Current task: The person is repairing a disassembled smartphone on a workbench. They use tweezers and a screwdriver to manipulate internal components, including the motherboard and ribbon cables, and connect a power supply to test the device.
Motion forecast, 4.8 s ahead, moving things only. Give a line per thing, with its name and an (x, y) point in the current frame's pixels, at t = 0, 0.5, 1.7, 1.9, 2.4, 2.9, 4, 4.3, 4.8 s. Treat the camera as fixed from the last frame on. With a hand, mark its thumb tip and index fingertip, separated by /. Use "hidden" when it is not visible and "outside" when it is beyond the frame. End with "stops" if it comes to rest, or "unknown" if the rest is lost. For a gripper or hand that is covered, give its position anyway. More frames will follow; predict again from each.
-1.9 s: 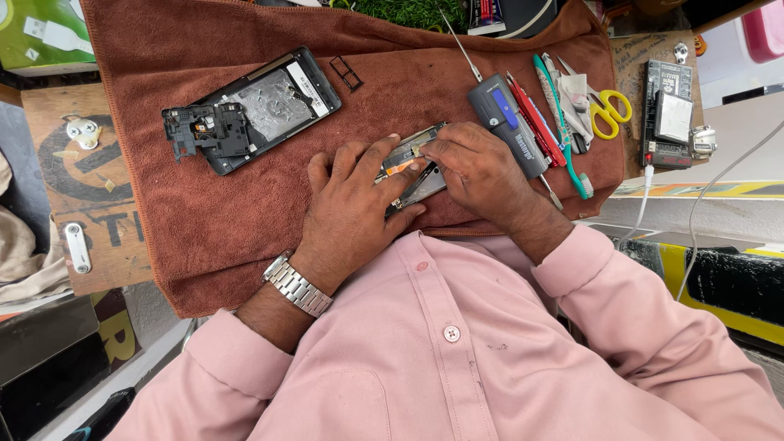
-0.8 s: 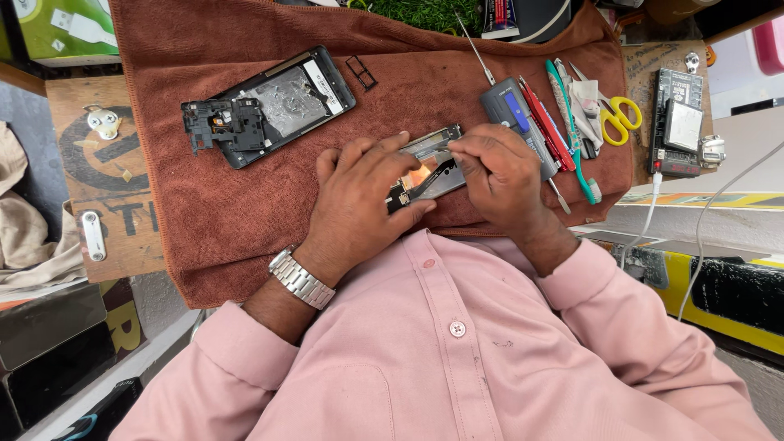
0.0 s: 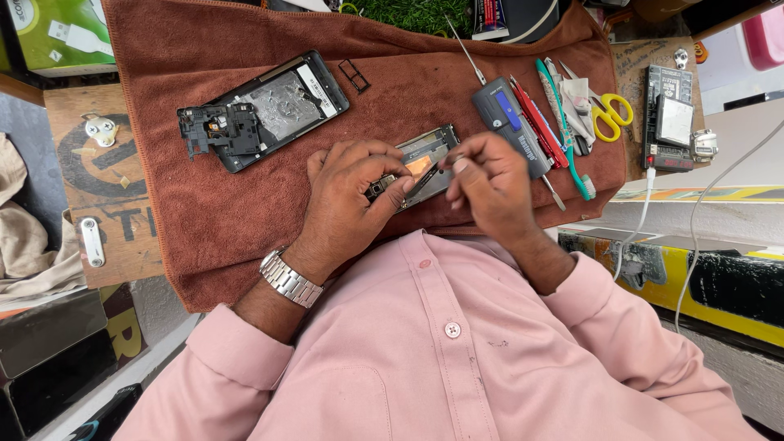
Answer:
small thin metal blade tool: (445, 159) (433, 148) (430, 149) (430, 150) (428, 148) (427, 148) (424, 146) (438, 158) (424, 180)
left hand: (412, 186)/(404, 177) (410, 188)/(392, 183) (179, 124)/(129, 85) (374, 177)/(346, 129) (427, 210)/(411, 168) (427, 209)/(411, 169) (426, 211)/(411, 168) (428, 208)/(412, 159) (419, 195)/(410, 184)
right hand: (459, 159)/(455, 158) (446, 152)/(445, 141) (442, 158)/(440, 148) (442, 158)/(439, 149) (442, 159)/(435, 144) (440, 155)/(432, 146) (442, 146)/(433, 142) (449, 164)/(449, 158) (432, 187)/(428, 182)

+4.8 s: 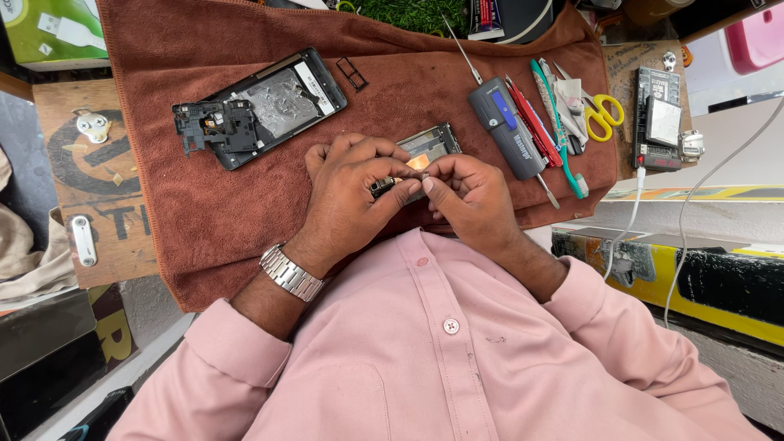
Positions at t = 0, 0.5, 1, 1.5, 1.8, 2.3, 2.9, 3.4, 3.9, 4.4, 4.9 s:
small thin metal blade tool: (421, 176) (431, 171) (442, 143) (437, 145) (435, 148) (433, 147) (429, 146) stops
left hand: (417, 191)/(408, 180) (405, 184)/(400, 179) (175, 156)/(151, 168) (151, 154)/(133, 163) (152, 165)/(116, 159) (127, 150)/(67, 107) (388, 196)/(376, 141) (419, 213)/(401, 158) (419, 214)/(400, 158) (419, 215)/(402, 158) (420, 215)/(405, 162)
right hand: (430, 183)/(425, 179) (442, 171)/(435, 173) (452, 148)/(456, 141) (450, 150)/(451, 142) (443, 155)/(444, 146) (447, 156)/(441, 145) (454, 161)/(437, 146) (451, 156)/(434, 142) (448, 155)/(432, 144) (442, 151)/(433, 144) (440, 146)/(434, 140)

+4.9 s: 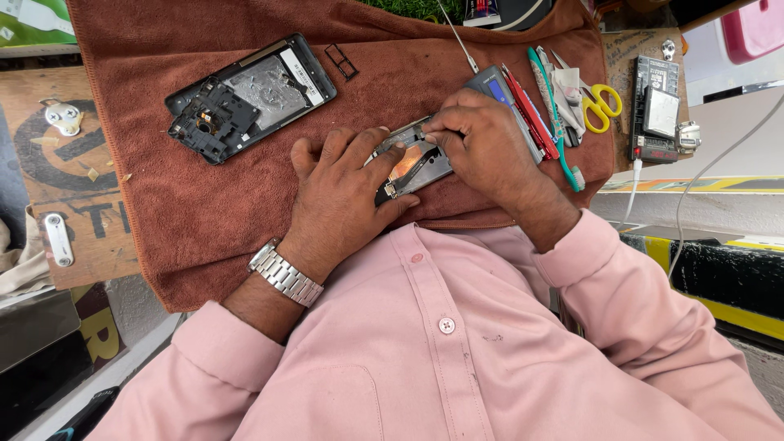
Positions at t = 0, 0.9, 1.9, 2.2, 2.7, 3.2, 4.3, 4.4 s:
small thin metal blade tool: (421, 134) (440, 132) (456, 125) (457, 128) (440, 122) (441, 128) (438, 137) (437, 138)
left hand: (416, 207)/(400, 153) (407, 155)/(399, 123) (407, 121)/(411, 109) (412, 113)/(409, 106) (18, 129)/(61, 133) (55, 128)/(35, 131) (419, 200)/(412, 146) (429, 199)/(424, 144)
right hand: (436, 136)/(431, 129) (448, 136)/(453, 128) (463, 127)/(468, 121) (464, 131)/(469, 127) (447, 125)/(453, 121) (448, 130)/(453, 127) (446, 141)/(449, 133) (443, 141)/(446, 133)

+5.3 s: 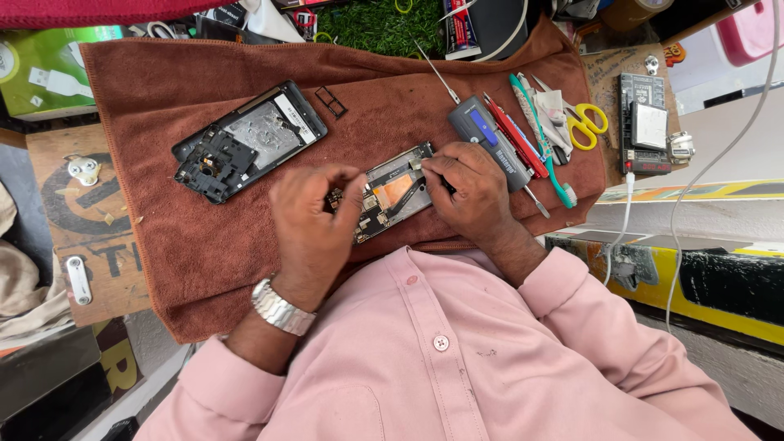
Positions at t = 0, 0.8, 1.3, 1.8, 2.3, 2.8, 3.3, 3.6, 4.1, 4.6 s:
left hand: (365, 179)/(353, 176) (69, 201)/(14, 175) (139, 217)/(91, 169) (420, 231)/(407, 179) stops
right hand: (429, 170)/(428, 161) (420, 170)/(421, 164) (426, 172)/(426, 166) (424, 175)/(422, 165) (425, 171)/(418, 164) (423, 152)/(421, 148) (426, 173)/(423, 164) (427, 171)/(423, 164) stops

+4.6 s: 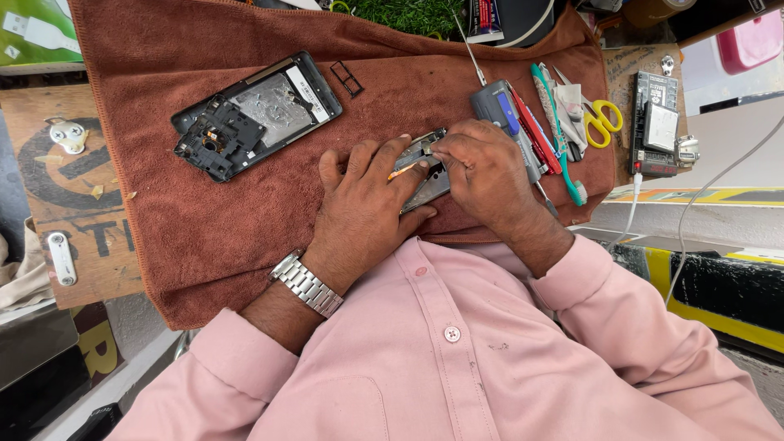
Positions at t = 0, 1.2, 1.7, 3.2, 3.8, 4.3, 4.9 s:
small thin metal blade tool: (430, 149) (450, 141) (472, 145) (453, 142) (448, 144) (449, 144) (462, 146)
left hand: (431, 220)/(425, 165) (435, 206)/(419, 160) (426, 136)/(423, 140) (88, 149)/(124, 141) (75, 177)/(48, 146) (65, 177)/(58, 163) (343, 205)/(330, 160)
right hand: (447, 153)/(438, 149) (456, 143)/(458, 136) (481, 150)/(486, 145) (456, 147)/(464, 149) (456, 150)/(460, 151) (456, 149)/(461, 152) (467, 151)/(475, 148)

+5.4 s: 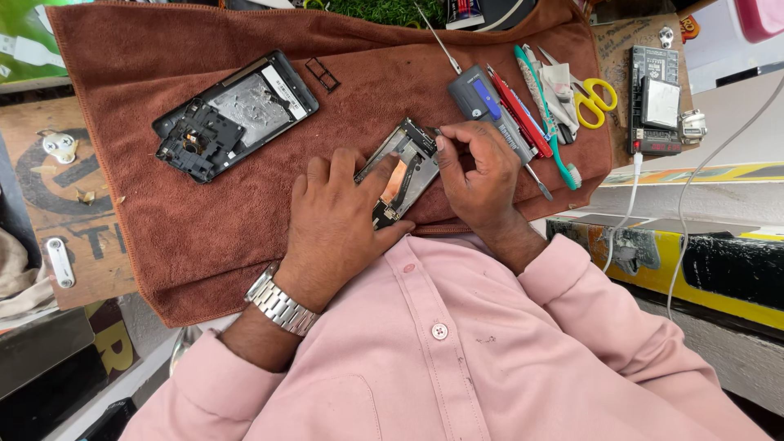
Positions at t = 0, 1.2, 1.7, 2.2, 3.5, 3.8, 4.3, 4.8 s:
small thin metal blade tool: (435, 130) (401, 148) (397, 147) (395, 146) (417, 126) (405, 161) (445, 143) (456, 132)
left hand: (407, 232)/(391, 159) (396, 157)/(375, 149) (394, 156)/(373, 157) (391, 156)/(372, 158) (394, 152)/(364, 143) (403, 175)/(396, 147) (316, 169)/(297, 171) (106, 166)/(98, 177)
right hand: (439, 139)/(445, 131) (417, 151)/(407, 144) (417, 155)/(406, 144) (415, 151)/(402, 142) (423, 130)/(430, 125) (408, 164)/(417, 157) (457, 143)/(457, 141) (467, 135)/(466, 132)

